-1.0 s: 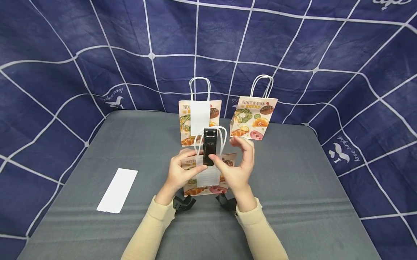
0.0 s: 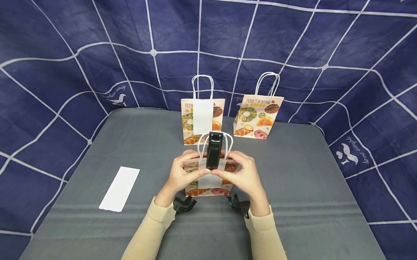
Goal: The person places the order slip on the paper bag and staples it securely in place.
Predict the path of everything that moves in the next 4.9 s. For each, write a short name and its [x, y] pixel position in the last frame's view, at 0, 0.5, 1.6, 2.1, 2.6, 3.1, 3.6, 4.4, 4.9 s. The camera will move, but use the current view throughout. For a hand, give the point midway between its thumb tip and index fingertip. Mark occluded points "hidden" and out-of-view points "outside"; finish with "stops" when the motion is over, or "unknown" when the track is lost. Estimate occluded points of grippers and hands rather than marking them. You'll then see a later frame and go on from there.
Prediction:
black stapler: [214, 151] [213, 150] [214, 149] [212, 150] [211, 152] [214, 151] [216, 153] [230, 147] [234, 146]
right hand: [214, 167] [217, 161] [212, 164] [211, 166] [212, 166] [212, 165] [214, 165] [227, 155] [227, 155]

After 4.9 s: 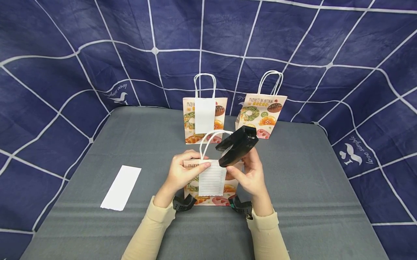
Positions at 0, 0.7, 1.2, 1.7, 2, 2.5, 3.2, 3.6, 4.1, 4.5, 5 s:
black stapler: [237, 146] [244, 150] [202, 245] stops
bread-print paper bag: [210, 183] [211, 183] [212, 180] [212, 179] [211, 178] [207, 172] [195, 162] [183, 156] [169, 146] [164, 143] [157, 137]
white order slip: [212, 178] [212, 178] [214, 175] [213, 174] [213, 173] [208, 167] [195, 157] [183, 151] [169, 141] [162, 138] [156, 131]
left hand: [205, 164] [204, 164] [206, 165] [201, 164] [191, 166] [184, 160] [169, 151] [154, 147] [139, 139] [132, 136] [126, 129]
right hand: [230, 155] [232, 154] [235, 146] [236, 147] [235, 148] [236, 147] [238, 147] [239, 148] [246, 153] [251, 158] [255, 165]

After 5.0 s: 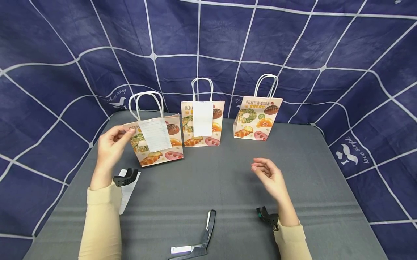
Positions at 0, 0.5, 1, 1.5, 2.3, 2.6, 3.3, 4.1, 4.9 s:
bread-print paper bag: [156, 140] [151, 135] stops
white order slip: [155, 134] [151, 129] stops
left hand: [126, 132] [121, 126] [123, 125] [124, 125] [116, 132] [115, 144] [116, 175] [119, 182] unknown
right hand: [253, 166] [256, 172] [260, 178] [263, 183] [265, 177] [266, 170] [268, 154] [273, 133] [272, 116]

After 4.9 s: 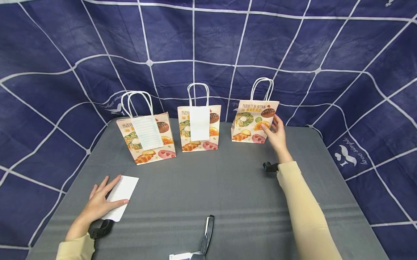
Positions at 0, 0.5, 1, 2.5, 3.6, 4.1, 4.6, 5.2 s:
bread-print paper bag: [253, 121] [252, 123] [253, 124] [253, 130] [242, 142] [239, 146] [230, 152] [222, 158]
white order slip: [120, 198] [120, 198] [121, 196] [133, 183] [161, 172] [176, 171] [188, 168] [196, 167]
right hand: [269, 119] [271, 119] [271, 121] [272, 127] [262, 136] [259, 140] [250, 145] [241, 151]

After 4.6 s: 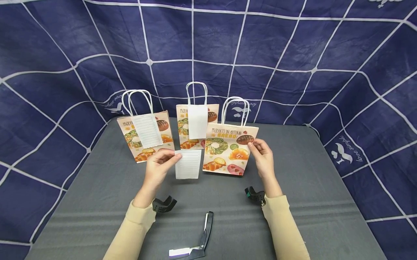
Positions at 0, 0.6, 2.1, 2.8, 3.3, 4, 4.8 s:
bread-print paper bag: [229, 149] [221, 155] [210, 165] stops
white order slip: [188, 164] [195, 163] [203, 159] [206, 160] [208, 159] [210, 160] [212, 160]
left hand: [175, 157] [182, 155] [192, 149] [195, 152] [190, 155] [196, 152] [196, 154]
right hand: [248, 143] [239, 148] [228, 158] [221, 151] [221, 151] [223, 151] [230, 156]

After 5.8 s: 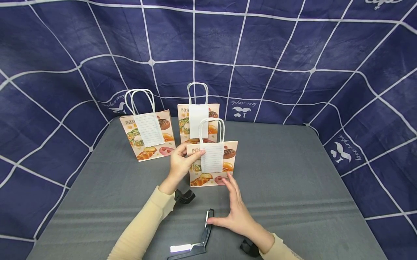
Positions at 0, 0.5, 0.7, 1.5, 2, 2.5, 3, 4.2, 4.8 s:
black stapler: [200, 246] [200, 246] [200, 246] [194, 242] [195, 242] [200, 232] [212, 216] [222, 205] [227, 203]
right hand: [213, 202] [207, 217] [206, 224] [193, 244] [194, 246] [200, 240] [208, 226] [224, 212] [236, 202]

